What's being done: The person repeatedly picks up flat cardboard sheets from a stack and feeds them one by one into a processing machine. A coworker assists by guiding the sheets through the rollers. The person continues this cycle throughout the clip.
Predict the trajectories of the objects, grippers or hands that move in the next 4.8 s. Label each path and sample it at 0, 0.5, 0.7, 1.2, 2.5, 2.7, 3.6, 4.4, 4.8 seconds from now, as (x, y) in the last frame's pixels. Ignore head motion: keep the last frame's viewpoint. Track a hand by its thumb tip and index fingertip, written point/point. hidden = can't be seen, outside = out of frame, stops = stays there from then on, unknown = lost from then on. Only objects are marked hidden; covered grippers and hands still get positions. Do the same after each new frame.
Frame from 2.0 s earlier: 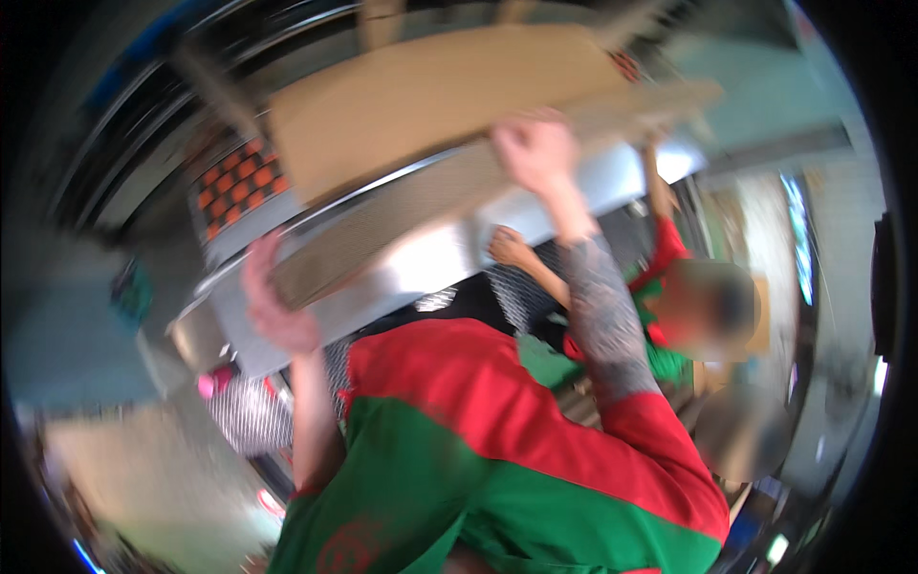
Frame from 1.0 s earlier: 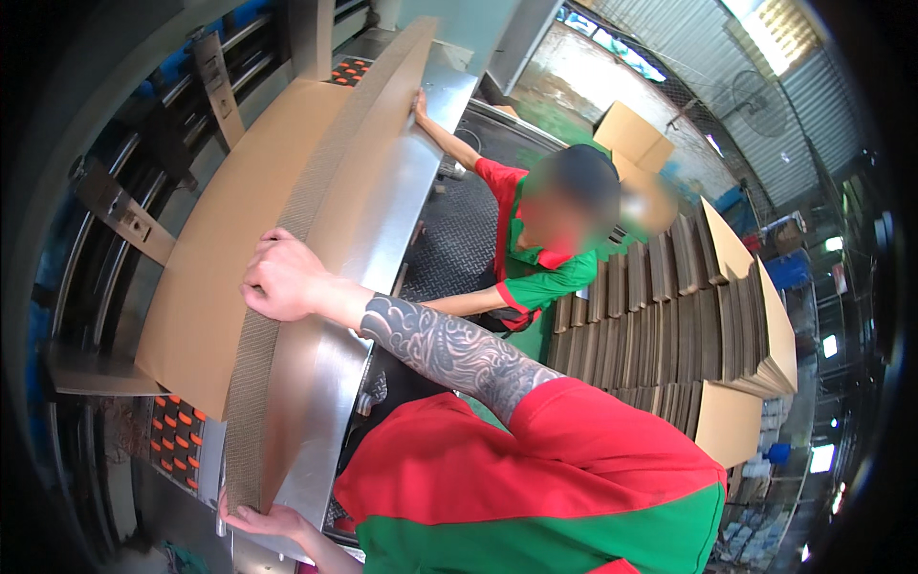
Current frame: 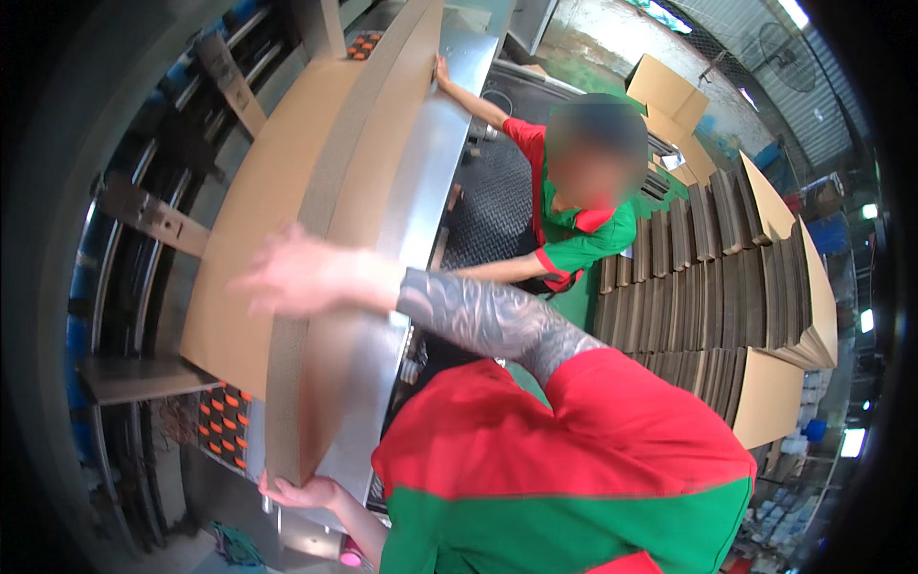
bundle of flat cardboard sheets: (337, 208) (338, 209) (342, 207) (339, 210) (336, 216) (334, 217) (300, 287) (308, 308) (330, 238)
left hand: (277, 481)/(270, 468) (276, 484)/(252, 464) (276, 483)/(266, 466) (277, 502)/(250, 471) (288, 489)/(280, 463) (291, 488)/(282, 464) (299, 484)/(291, 456) (341, 431)/(295, 432) (334, 439)/(313, 438)
right hand: (253, 316)/(236, 296) (246, 407)/(235, 368) (264, 381)/(290, 357) (260, 374)/(291, 355) (270, 371)/(298, 352) (273, 372)/(298, 353) (321, 438)/(272, 409) (322, 429)/(278, 398) (309, 447)/(269, 416)

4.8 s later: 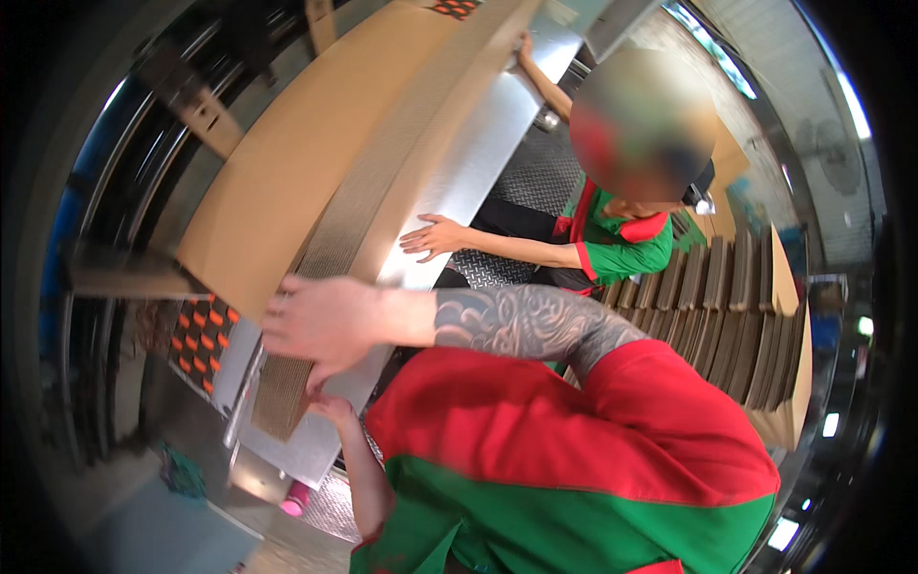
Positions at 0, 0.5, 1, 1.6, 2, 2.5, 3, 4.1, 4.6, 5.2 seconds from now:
bundle of flat cardboard sheets: (387, 172) (381, 150) (350, 143) (366, 163) (364, 167) (395, 147) (397, 147) (388, 131) (337, 116) (363, 170)
left hand: (323, 381)/(299, 375) (277, 421)/(275, 419) (263, 418)/(258, 420) (287, 400)/(272, 401) (301, 392)/(282, 390) (317, 370)/(292, 370) (320, 370)/(298, 367) (270, 438)/(245, 425) (214, 467)/(189, 441) (277, 445)/(278, 440)
right hand: (318, 385)/(280, 340) (293, 397)/(257, 352) (263, 395)/(228, 366) (277, 384)/(252, 354) (280, 387)/(254, 353) (300, 384)/(266, 336) (312, 389)/(273, 341) (249, 445)/(208, 334) (484, 104)/(474, 124) (481, 122)/(461, 139)

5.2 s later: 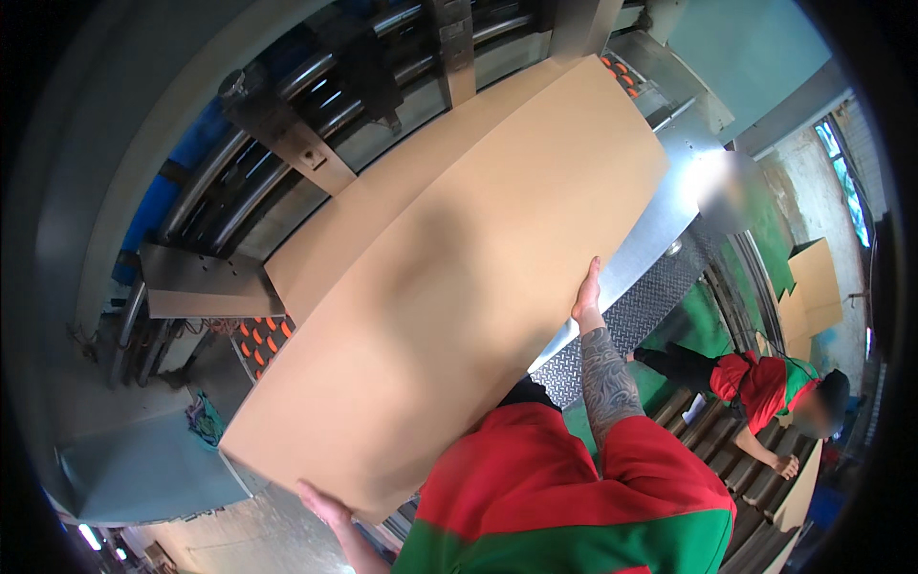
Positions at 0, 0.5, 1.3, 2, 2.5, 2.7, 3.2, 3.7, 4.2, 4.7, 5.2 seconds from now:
bundle of flat cardboard sheets: (459, 280) (445, 251) (402, 177) (417, 177) (439, 170) (440, 183) (424, 205) (421, 236) (471, 279) stops
left hand: (299, 484)/(302, 471) (356, 463)/(377, 457) (294, 364)/(299, 356) (302, 357)/(314, 352) (314, 343)/(324, 343) (315, 341)/(326, 341) (316, 339)/(328, 332) (334, 347)/(345, 338) (427, 436)/(425, 422) (423, 406)/(422, 384) (452, 423)/(449, 399)
right hand: (599, 257)/(574, 258) (597, 219)/(587, 241) (542, 164)/(532, 182) (537, 179)/(535, 183) (553, 166)/(548, 171) (552, 166)/(547, 170) (532, 179)/(533, 183) (524, 213)/(525, 208) (544, 445)/(549, 439) (532, 499)/(536, 493) (526, 515)/(527, 511)

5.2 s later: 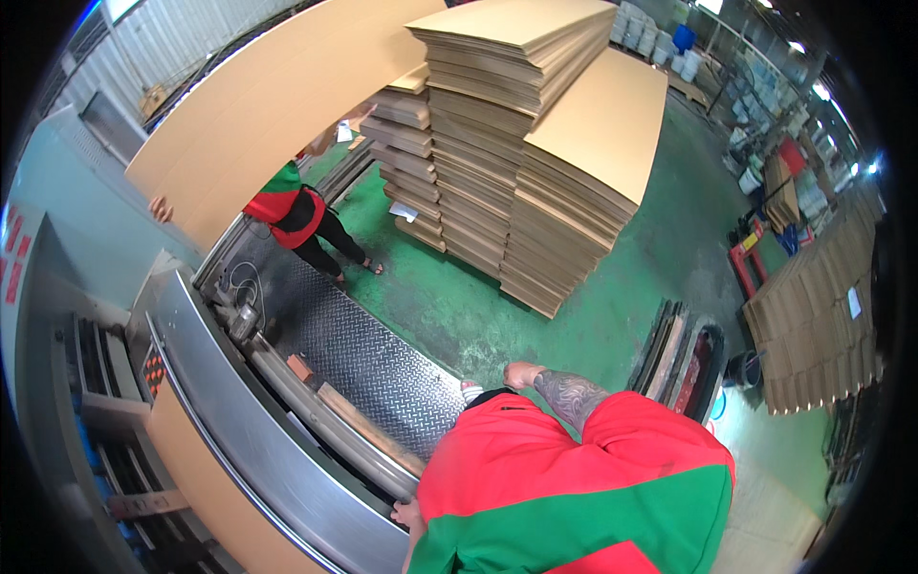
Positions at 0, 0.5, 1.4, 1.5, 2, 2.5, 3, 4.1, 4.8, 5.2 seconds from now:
bundle of flat cardboard sheets: (610, 118) (610, 118) (603, 132) (605, 127) (604, 136) (614, 154) (599, 192) (248, 542) (277, 559) (278, 563)
left hand: (410, 497)/(391, 501) (399, 449)/(388, 453) (390, 460)/(381, 460) (392, 457)/(383, 457) (398, 437)/(387, 435) (411, 406)/(402, 407) (444, 370)/(434, 367) (285, 571)/outside (293, 573)/outside outside
right hand: (509, 386)/(509, 382) (503, 362)/(505, 358) (644, 186)/(638, 207) (650, 178)/(643, 199) (638, 191)/(637, 200) (655, 250)/(652, 257) (631, 306)/(626, 305) (338, 379)/(336, 372) (241, 517)/(218, 523) (247, 506)/(226, 511)

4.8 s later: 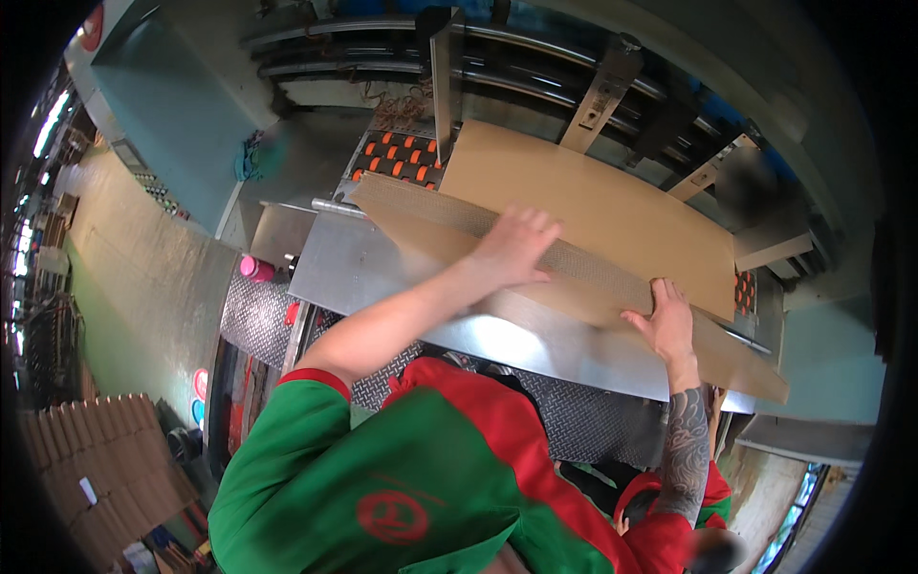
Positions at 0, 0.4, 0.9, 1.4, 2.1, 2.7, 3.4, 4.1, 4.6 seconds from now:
bundle of flat cardboard sheets: (574, 280) (570, 304) (550, 298) (513, 285) (524, 286) (540, 287) (602, 321) (555, 290) (554, 294)
left hand: (549, 273)/(551, 230) (525, 308)/(512, 269) (467, 254)/(448, 195) (323, 212)/(371, 193) (338, 214)/(378, 192) (336, 224)/(384, 206) (343, 223)/(366, 223) (359, 218)/(375, 218) (362, 227)/(380, 225)
right hand: (628, 315)/(653, 284) (623, 345)/(647, 318) (628, 342)/(650, 289) (636, 349)/(668, 289) (641, 352)/(668, 300) (640, 347)/(665, 298) (642, 264)/(661, 245) (695, 269)/(712, 242) (584, 221)/(597, 176)

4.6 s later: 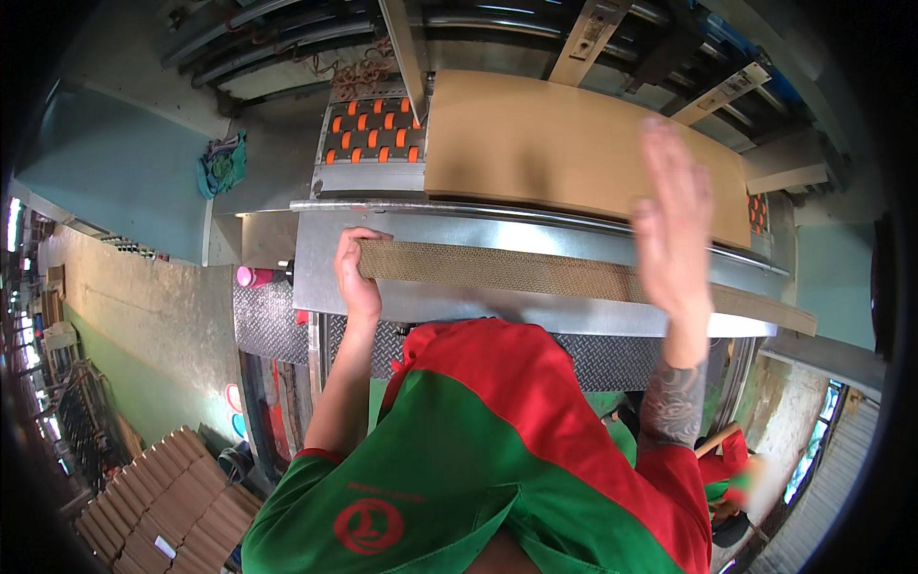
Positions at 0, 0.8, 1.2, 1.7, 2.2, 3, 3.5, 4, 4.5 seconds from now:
bundle of flat cardboard sheets: (588, 280) (577, 307) (564, 319) (560, 322) (565, 322) (604, 314) (637, 315) (613, 315) (590, 277)
left hand: (353, 246)/(374, 235) (368, 296)/(379, 254) (393, 308)/(376, 259) (385, 309)/(392, 278) (365, 294)/(390, 283) (382, 308)/(384, 292) (365, 297)/(372, 286) (412, 299)/(403, 275) (326, 261)/(332, 216)
right hand: (624, 211)/(634, 150) (471, 330)/(455, 257) (479, 337)/(448, 282) (482, 343)/(448, 291) (480, 336)/(449, 282) (477, 343)/(449, 290) (453, 341)/(469, 296) (455, 341)/(481, 300) (753, 340)/(780, 324)

